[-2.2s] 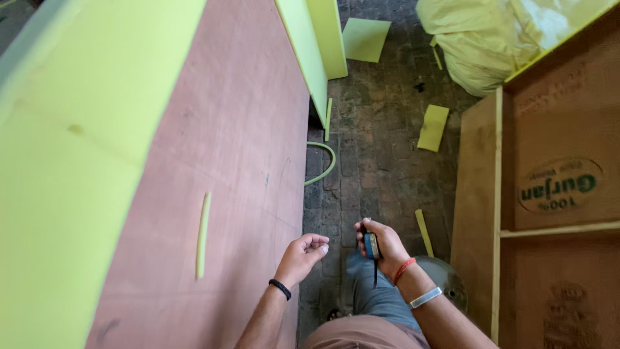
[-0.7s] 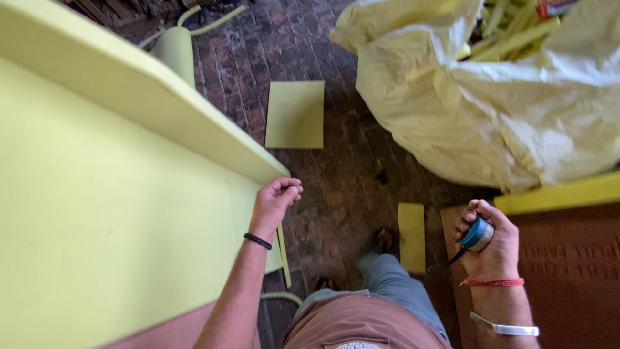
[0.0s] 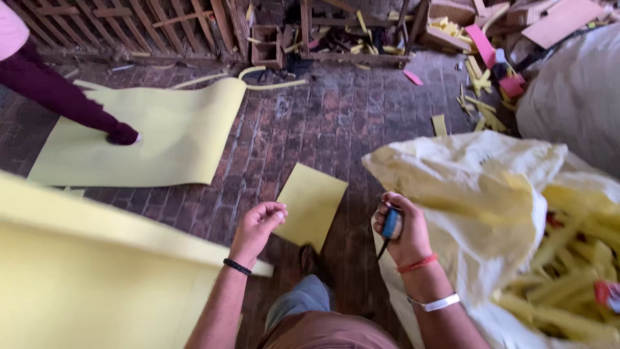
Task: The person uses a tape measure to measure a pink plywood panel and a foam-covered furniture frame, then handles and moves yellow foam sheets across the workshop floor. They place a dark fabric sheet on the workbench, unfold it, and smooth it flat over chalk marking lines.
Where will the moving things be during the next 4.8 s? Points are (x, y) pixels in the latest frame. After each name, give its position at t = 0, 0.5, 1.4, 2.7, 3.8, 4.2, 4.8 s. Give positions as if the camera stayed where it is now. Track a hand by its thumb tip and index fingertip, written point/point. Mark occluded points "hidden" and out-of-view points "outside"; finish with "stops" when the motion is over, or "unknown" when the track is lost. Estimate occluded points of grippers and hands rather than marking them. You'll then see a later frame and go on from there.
blue and white tape measure: (391, 224) (357, 83) outside outside outside outside outside
left hand: (279, 214)/(283, 209) (280, 91)/(283, 90) outside outside outside outside outside
right hand: (392, 196)/(387, 200) (357, 66)/(353, 69) outside outside outside outside (313, 2)/(324, 4)

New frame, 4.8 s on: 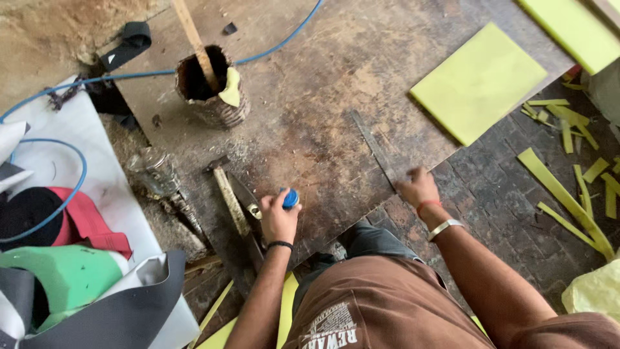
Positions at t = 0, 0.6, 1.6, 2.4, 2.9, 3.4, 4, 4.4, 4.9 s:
blue and white tape measure: (290, 200) (277, 204) stops
long flat metal blade: (374, 150) (384, 111) (370, 110) (335, 53) stops
small yellow foam sheet: (478, 83) (478, 83) (477, 80) (439, 51) (361, 111) (319, 136) (326, 154) (393, 139) (357, 206)
left hand: (301, 207)/(287, 191) (363, 184)/(353, 173) (372, 162)/(366, 154) (387, 137)/(373, 134) (334, 160)/(329, 160) (301, 173)/(300, 172) (295, 197)/(299, 193) (352, 165)/(348, 160) (346, 218)/(308, 219)
right hand: (395, 182)/(410, 173) (382, 172)/(385, 155) (469, 110)/(497, 97) (458, 74)/(458, 72) (394, 108)/(416, 66) (351, 152)/(324, 131) (349, 164)/(335, 168) (415, 132)/(392, 128) (344, 207)/(314, 211)

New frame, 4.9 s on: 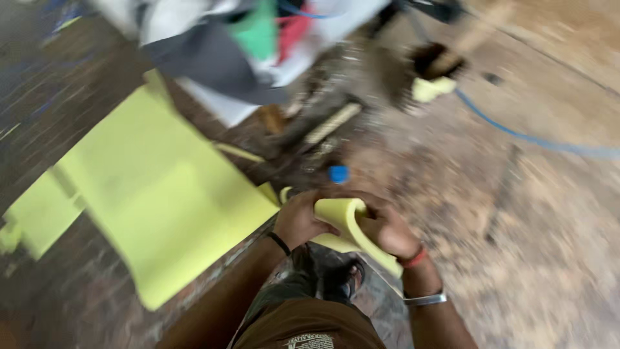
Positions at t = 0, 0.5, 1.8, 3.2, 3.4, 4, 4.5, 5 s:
small yellow foam sheet: (351, 223) (271, 239) (242, 277) outside outside outside stops
left hand: (340, 234)/(331, 200) (215, 265)/(202, 238) outside/(117, 316) outside outside outside outside outside
right hand: (348, 222)/(339, 199) (243, 242)/(239, 224) (174, 343)/(176, 325) outside outside outside outside outside

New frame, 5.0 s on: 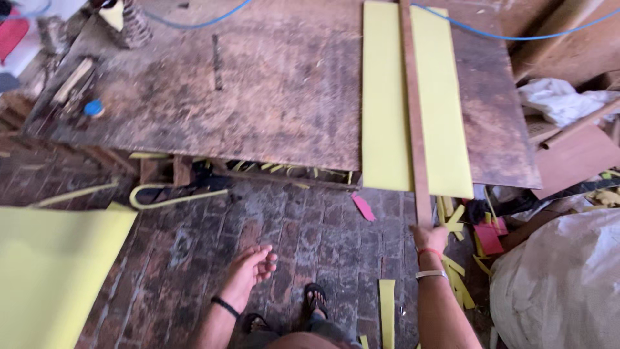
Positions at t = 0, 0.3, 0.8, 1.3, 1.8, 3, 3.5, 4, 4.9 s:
long wooden strip: (415, 116) (418, 119) (483, 130) (492, 134) (492, 95) hidden hidden hidden hidden
long yellow foam sheet: (402, 99) (402, 99) (402, 99) (402, 99) (342, 133) (115, 288) outside (19, 336) outside
left hand: (263, 252)/(269, 250) (262, 235)/(269, 234) (330, 210)/(334, 212) (385, 199)/(379, 205) (275, 176)/(277, 175) (91, 325)/(94, 319) (53, 300)/outside outside outside
right hand: (410, 226)/(431, 226) (410, 234)/(418, 237) (451, 245)/(460, 252) (486, 214)/(502, 208) (416, 136)/(403, 140) (147, 281)/(124, 273) (21, 296)/(18, 317) outside outside

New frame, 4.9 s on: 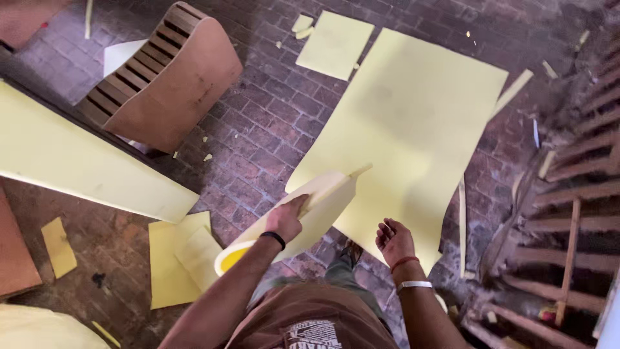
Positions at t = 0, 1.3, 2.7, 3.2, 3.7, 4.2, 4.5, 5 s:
long yellow foam sheet: (295, 215) (303, 104) outside outside outside outside outside outside
large yellow foam sheet: (407, 141) (472, 90) (484, 151) (484, 151) hidden hidden hidden hidden
left hand: (295, 218)/(307, 193) (305, 121)/(319, 100) outside outside outside outside outside outside
right hand: (391, 216)/(385, 217) (405, 122)/(381, 129) outside outside outside outside outside outside

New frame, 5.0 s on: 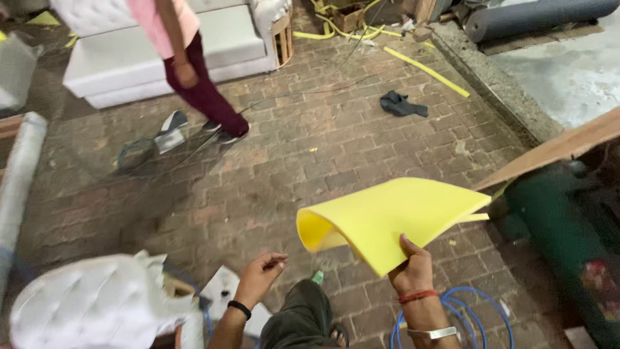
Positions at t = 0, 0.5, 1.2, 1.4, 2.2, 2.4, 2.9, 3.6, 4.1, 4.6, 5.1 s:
long yellow foam sheet: (392, 218) (390, 85) outside outside outside outside outside outside outside outside hidden
left hand: (281, 265)/(284, 258) (301, 110)/(302, 108) (280, 20)/(281, 20) (269, 10)/(270, 12) outside outside outside outside outside outside outside
right hand: (405, 236)/(398, 225) (397, 97)/(393, 95) outside outside outside outside outside outside outside outside outside

